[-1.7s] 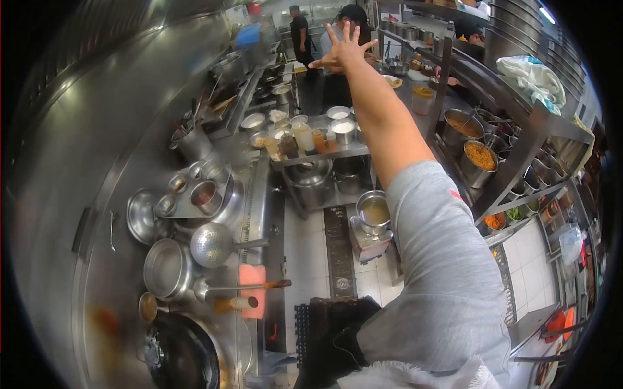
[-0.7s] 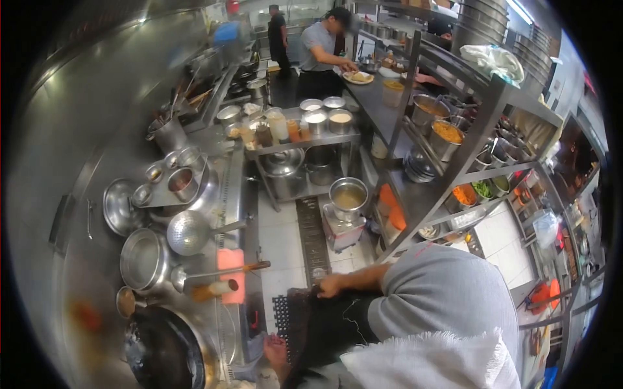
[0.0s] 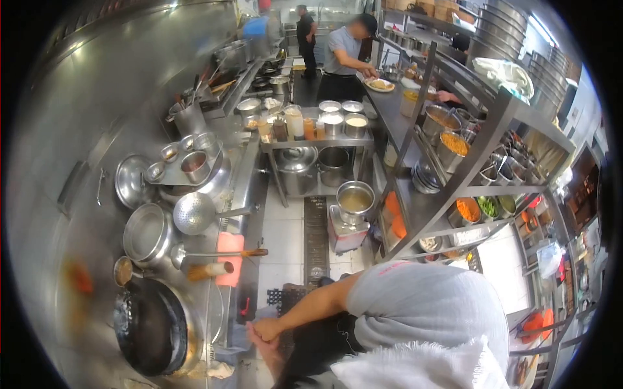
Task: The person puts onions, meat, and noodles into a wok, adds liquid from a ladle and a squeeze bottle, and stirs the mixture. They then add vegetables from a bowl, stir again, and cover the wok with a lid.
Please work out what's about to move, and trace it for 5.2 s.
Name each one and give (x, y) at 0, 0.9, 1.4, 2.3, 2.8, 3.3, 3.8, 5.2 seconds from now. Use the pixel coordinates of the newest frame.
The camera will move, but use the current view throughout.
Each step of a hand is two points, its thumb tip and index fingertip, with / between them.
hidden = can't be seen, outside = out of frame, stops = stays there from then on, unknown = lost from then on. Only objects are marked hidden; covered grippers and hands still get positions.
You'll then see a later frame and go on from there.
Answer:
long steel ladle with wooden handle: (214, 255) (214, 255) (214, 255) (214, 255) (201, 249) (208, 271) (230, 236) (264, 71)
left hand: (256, 321)/(270, 317) (245, 327)/(253, 321) (360, 345)/(359, 346) (380, 325)/(381, 325) (355, 351)/(358, 348) (292, 378)/(293, 379) (274, 372)/(276, 373) (230, 156)/(237, 157)
right hand: (268, 340)/(262, 334) (364, 252)/(362, 251) (298, 249)/(299, 246) (302, 286)/(302, 280) (240, 252)/(247, 251) (215, 292)/(220, 290) (268, 263)/(269, 264) (267, 86)/(267, 86)

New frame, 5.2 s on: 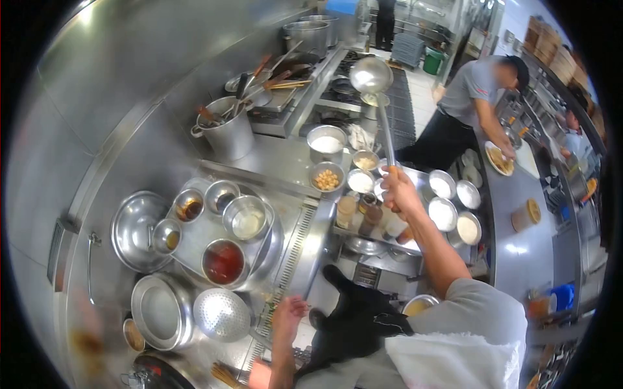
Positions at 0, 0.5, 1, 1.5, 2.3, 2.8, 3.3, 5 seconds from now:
long steel ladle with wooden handle: (384, 124) (316, 59) (306, 57) (310, 29) (154, 347) outside outside hidden
left hand: (284, 300)/(295, 298) (273, 273)/(268, 268) (276, 256)/(280, 257) (288, 252)/(287, 250) outside outside outside unknown
right hand: (386, 177)/(383, 171) (321, 70)/(321, 75) (310, 63)/(310, 64) (322, 35)/(322, 37) (181, 319)/(182, 330) outside outside unknown

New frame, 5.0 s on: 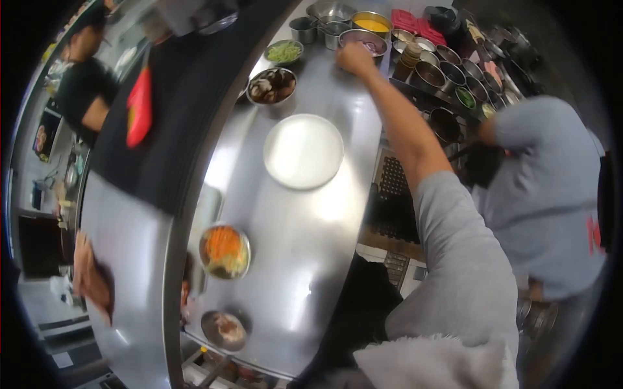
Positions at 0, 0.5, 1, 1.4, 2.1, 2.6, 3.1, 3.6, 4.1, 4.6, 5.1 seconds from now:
handful of sliced red onion: hidden hidden (390, 42) (401, 279) outside outside outside outside outside hidden hidden
steel meat bowl: (225, 330) (225, 330) (225, 330) (225, 328) (429, 378) outside outside outside outside outside (483, 387)
portion of sliced meat: (229, 329) (229, 329) (229, 329) (230, 330) (428, 378) (449, 383) (463, 387) (452, 386) (498, 384) (491, 386) (491, 386)
left hand: (194, 383)/(190, 381) (228, 366)/(227, 364) (251, 346)/(254, 340) (249, 342)/(245, 340) outside outside outside outside outside outside (478, 385)/(477, 381)
right hand: (338, 53)/(347, 52) (351, 54)/(350, 48) (374, 23)/(365, 22) (407, 348)/(407, 338) outside outside outside outside outside outside outside

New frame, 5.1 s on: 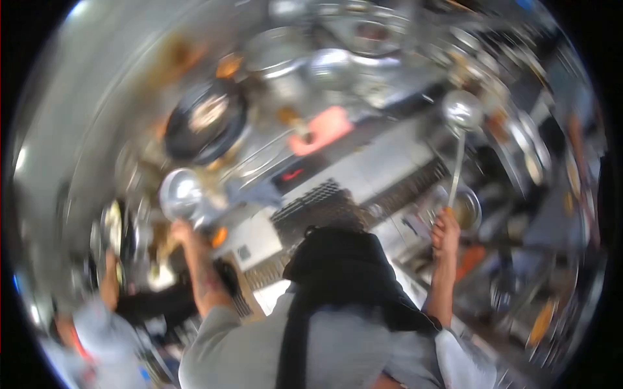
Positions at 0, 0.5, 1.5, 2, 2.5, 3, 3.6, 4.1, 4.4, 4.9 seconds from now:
long steel ladle with wooden handle: (458, 156) (368, 56) (313, 12) (265, 24) (248, 53) (273, 49) (304, 84) (409, 159) (469, 231) (464, 229)
steel meat bowl: (181, 194) outside hidden hidden hidden hidden hidden hidden hidden hidden
small steel bowl for yellow seasoning: (327, 11) (327, 11) (327, 11) (327, 11) (327, 11) (329, 3) (210, 108) (242, 148) (340, 160) (374, 155)
left hand: (181, 220)/(183, 223) outside (214, 235)/(220, 237) (224, 131)/(227, 134) (320, 7)/(320, 13) (325, 8)/(327, 12) (202, 115)/(200, 113) (236, 170)/(236, 171) (321, 174)/(320, 174) (351, 162)/(353, 161)
right hand: (445, 210)/(442, 216) (374, 77)/(365, 75) (321, 18)/(319, 22) (302, 28)/(297, 34) (301, 87)/(297, 85) (325, 76)/(320, 75) (336, 135)/(334, 131) (402, 233)/(402, 231) (448, 254)/(444, 259) (452, 248)/(450, 247)

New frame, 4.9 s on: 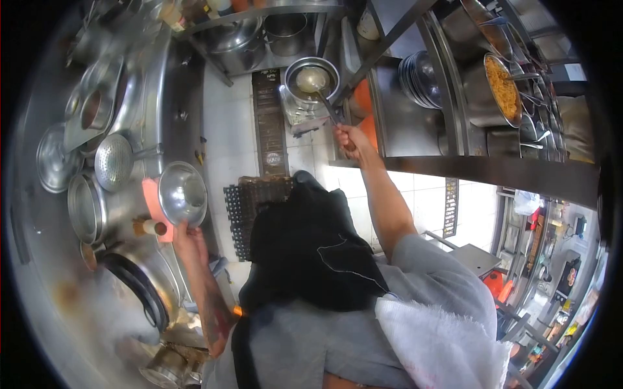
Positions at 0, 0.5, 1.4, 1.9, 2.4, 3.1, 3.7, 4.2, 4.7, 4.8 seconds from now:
long steel ladle with wooden handle: (324, 100) (258, 124) (111, 302) (113, 289) (123, 326) (132, 330) (120, 325) (133, 212) (322, 106) (327, 103)
small steel bowl for yellow seasoning: (182, 194) (180, 213) (280, 353) (393, 358) (422, 345) hidden hidden hidden hidden hidden
blue-gray cloth: (205, 278) (205, 278) (205, 278) (205, 278) (205, 278) (205, 278) (205, 278) (205, 278) (237, 284) (239, 296)
left hand: (182, 220)/(182, 217) (183, 232)/(183, 233) (297, 351)/(297, 346) (397, 348)/(393, 347) (345, 343)/(338, 342) (260, 304)/(260, 304) (278, 304)/(280, 304) (229, 295)/(228, 293) (253, 291)/(253, 292) (267, 311)/(265, 312)
right hand: (338, 124)/(335, 127) (320, 178)/(315, 173) (126, 286)/(125, 283) (122, 273)/(123, 270) (150, 308)/(144, 305) (137, 304)/(128, 304) (115, 296)/(111, 302) (208, 242)/(207, 237) (337, 140)/(342, 142) (335, 131)/(341, 128)

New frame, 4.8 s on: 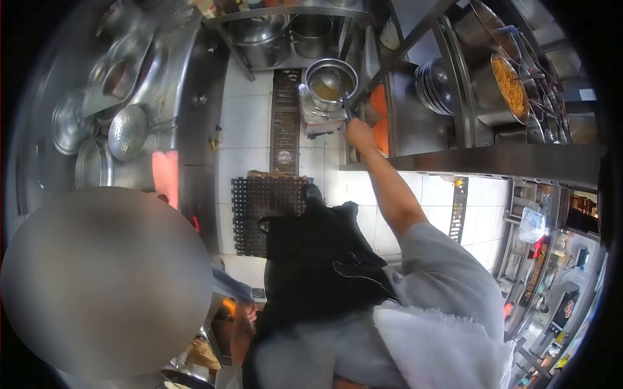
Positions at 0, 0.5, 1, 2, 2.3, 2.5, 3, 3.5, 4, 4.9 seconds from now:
long steel ladle with wooden handle: (344, 99) (355, 96) (268, 101) (108, 285) (105, 250) (69, 147) (92, 71) (81, 81) (85, 77) (76, 113)
small steel bowl for brown sauce: (88, 82) (88, 82) (88, 82) (88, 82) (88, 82) (88, 82) (88, 82) (88, 82) (88, 82) (60, 225)
blue-gray cloth: (231, 285) (215, 275) (200, 265) (133, 296) (129, 293) (160, 273) hidden hidden hidden hidden
left hand: (257, 303)/(255, 304) (261, 289)/(261, 288) (242, 268)/(240, 264) (124, 294)/(125, 295) (126, 293)/(126, 295) (151, 291)/(154, 293) (227, 298)/(230, 300) (195, 274)/(200, 276) (84, 130)/(88, 130) (69, 244)/(70, 245)
right hand: (348, 127)/(354, 126) (359, 129)/(358, 132) (323, 143)/(325, 148) (136, 275)/(131, 267) (141, 246)/(143, 242) (98, 158)/(100, 159) (109, 76)/(112, 74) (96, 82)/(100, 82) (102, 82)/(105, 81) (105, 88)/(107, 92)

